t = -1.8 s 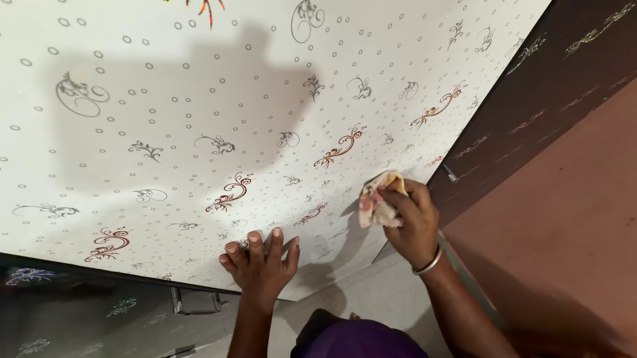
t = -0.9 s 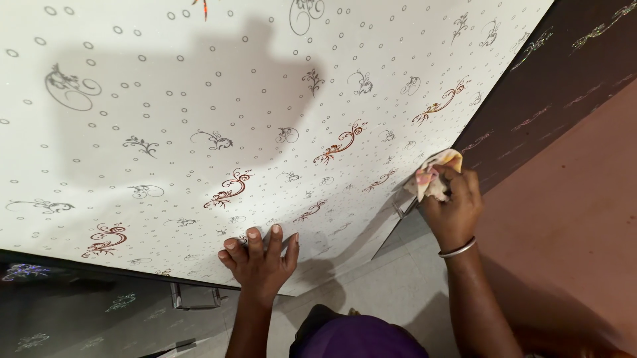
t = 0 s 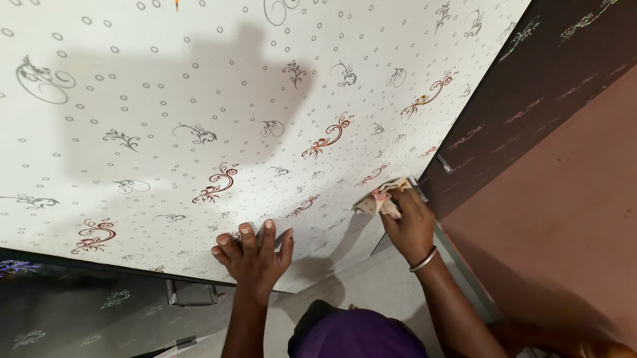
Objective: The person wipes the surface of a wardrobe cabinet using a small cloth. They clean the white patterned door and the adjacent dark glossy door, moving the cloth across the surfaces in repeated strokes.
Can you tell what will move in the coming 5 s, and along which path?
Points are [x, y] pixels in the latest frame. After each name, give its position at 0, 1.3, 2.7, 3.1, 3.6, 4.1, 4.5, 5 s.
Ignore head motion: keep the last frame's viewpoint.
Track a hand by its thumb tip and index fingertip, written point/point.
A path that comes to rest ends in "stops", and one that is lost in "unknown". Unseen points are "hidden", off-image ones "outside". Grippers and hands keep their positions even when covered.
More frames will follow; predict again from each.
small floral cloth: [384, 199] [417, 180] [429, 166] [421, 183] [387, 212] [387, 198] [370, 214] [372, 229]
left hand: [288, 230]/[268, 220] [288, 224]/[269, 215] [285, 224]/[265, 214] [286, 220]/[267, 210] [286, 222]/[264, 213] [284, 222]/[262, 213] [282, 225]/[260, 214] [288, 242]/[255, 223]
right hand: [385, 209]/[390, 193] [422, 189]/[429, 177] [427, 171]/[429, 158] [422, 191]/[415, 180] [392, 213]/[392, 204] [388, 204]/[389, 188] [379, 215]/[374, 203] [378, 241]/[375, 216]

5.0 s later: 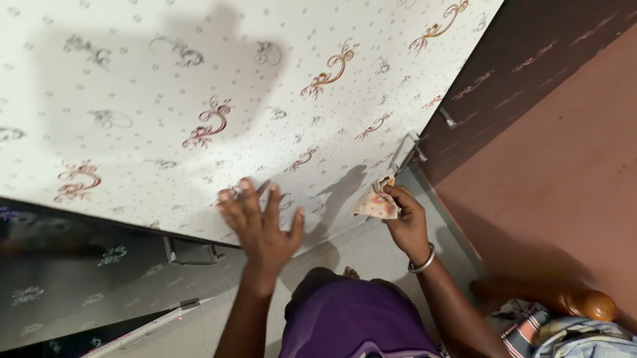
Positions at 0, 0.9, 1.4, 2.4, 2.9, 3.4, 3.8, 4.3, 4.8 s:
small floral cloth: [378, 202] [336, 262] [336, 268] [363, 237] [382, 235] [383, 234] [372, 231] [375, 221] [376, 236]
left hand: [300, 206]/[271, 183] [322, 260]/[325, 250] [308, 253]/[316, 257] [347, 229]/[356, 228] [342, 229]/[342, 229] [345, 221]/[345, 227] [360, 223]/[363, 227] [366, 228]/[368, 224] [366, 235]/[370, 233]
right hand: [384, 213]/[382, 189] [346, 258]/[343, 246] [353, 257]/[355, 241] [385, 238]/[381, 232] [425, 209]/[422, 204] [422, 207]/[420, 205] [390, 229]/[386, 224] [366, 250]/[367, 231] [397, 222]/[392, 205]

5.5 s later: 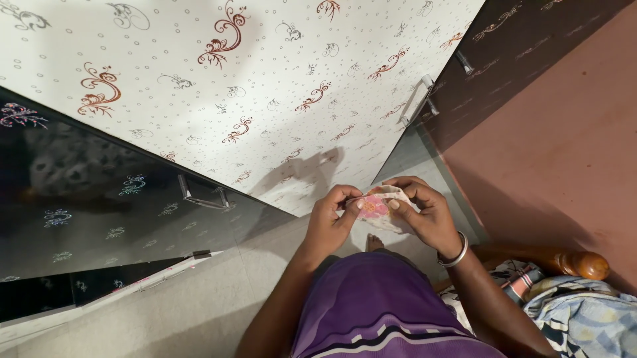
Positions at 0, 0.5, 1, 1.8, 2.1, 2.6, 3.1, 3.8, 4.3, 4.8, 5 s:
small floral cloth: [381, 208] [383, 204] [373, 198] [368, 200] [368, 202] [375, 196] [374, 199] [375, 190] [366, 190] [370, 201] [384, 182]
left hand: [363, 202]/[362, 196] [382, 212]/[375, 203] [351, 188]/[354, 186] [345, 188]/[349, 187] [347, 191]/[351, 189] [345, 193]/[349, 188] [333, 184]/[337, 181] [340, 181]/[343, 180] [359, 189]/[352, 181] [360, 188]/[361, 179] [346, 185]/[342, 172]
right hand: [393, 204]/[394, 205] [380, 212]/[387, 207] [403, 188]/[398, 188] [403, 183]/[393, 189] [393, 184]/[384, 190] [400, 184]/[392, 182] [401, 185]/[403, 182] [388, 186]/[412, 162] [363, 218]/[371, 185] [372, 204]/[372, 186] [386, 179]/[390, 165]

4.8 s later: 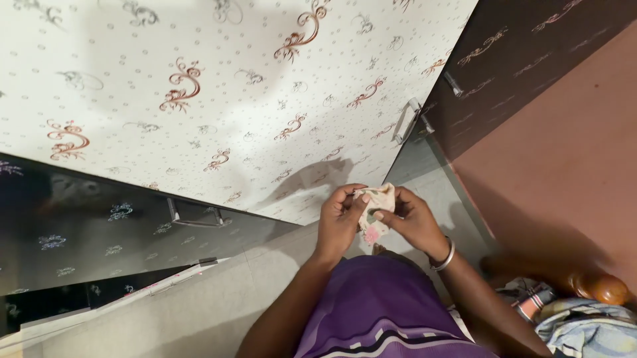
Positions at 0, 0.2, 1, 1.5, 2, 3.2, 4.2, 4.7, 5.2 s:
small floral cloth: [375, 211] [391, 192] [329, 132] [376, 103] [301, 178] [258, 183] [238, 207] [354, 158] [417, 133]
left hand: [365, 197]/[367, 189] [352, 194]/[348, 181] [256, 216]/[244, 205] [230, 211]/[214, 201] [231, 216]/[222, 207] [242, 226]/[239, 219] [234, 224]/[232, 218] [251, 215]/[249, 210] [351, 212]/[348, 202]
right hand: [378, 214]/[378, 196] [393, 190]/[397, 176] [333, 139]/[331, 128] [374, 108]/[373, 99] [304, 180]/[301, 171] [258, 183]/[253, 177] [254, 206]/[234, 204] [366, 164]/[354, 154] [418, 134]/[424, 127]

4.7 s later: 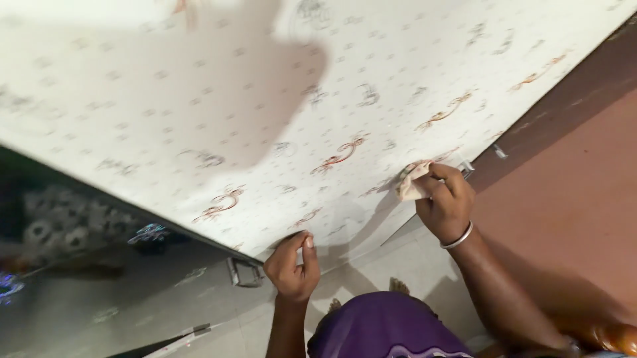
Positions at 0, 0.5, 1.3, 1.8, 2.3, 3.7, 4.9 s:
small floral cloth: [414, 181] [476, 161] [548, 127] [595, 87] [565, 103] [580, 95] [560, 112]
left hand: [306, 236]/[304, 232] [406, 235]/[403, 224] [498, 194]/[498, 177] [524, 160]/[524, 147] [516, 147]/[519, 136] [519, 138]/[522, 132] [515, 137]/[518, 133]
right hand: [423, 187]/[419, 178] [474, 161]/[486, 156] [545, 129]/[560, 123] [589, 93]/[601, 89] [563, 111]/[576, 101] [577, 105]/[586, 93] [551, 119]/[564, 109]

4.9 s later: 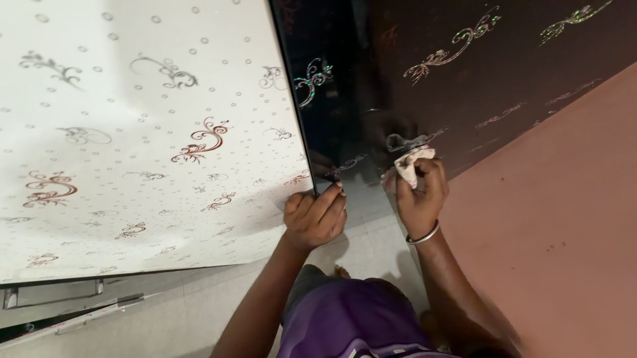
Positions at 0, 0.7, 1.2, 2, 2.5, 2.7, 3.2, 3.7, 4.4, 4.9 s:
small floral cloth: [412, 165] [356, 164] [314, 192] [342, 185] [379, 165] [361, 179] [354, 174] [357, 188] [408, 219] [402, 175]
right hand: [405, 171]/[414, 162] [364, 170]/[362, 163] [324, 198]/[316, 185] [350, 191]/[346, 181] [383, 173]/[384, 164] [370, 186]/[367, 175] [368, 185]/[362, 175] [362, 202]/[359, 188] [410, 233]/[410, 221] [403, 190]/[409, 179]

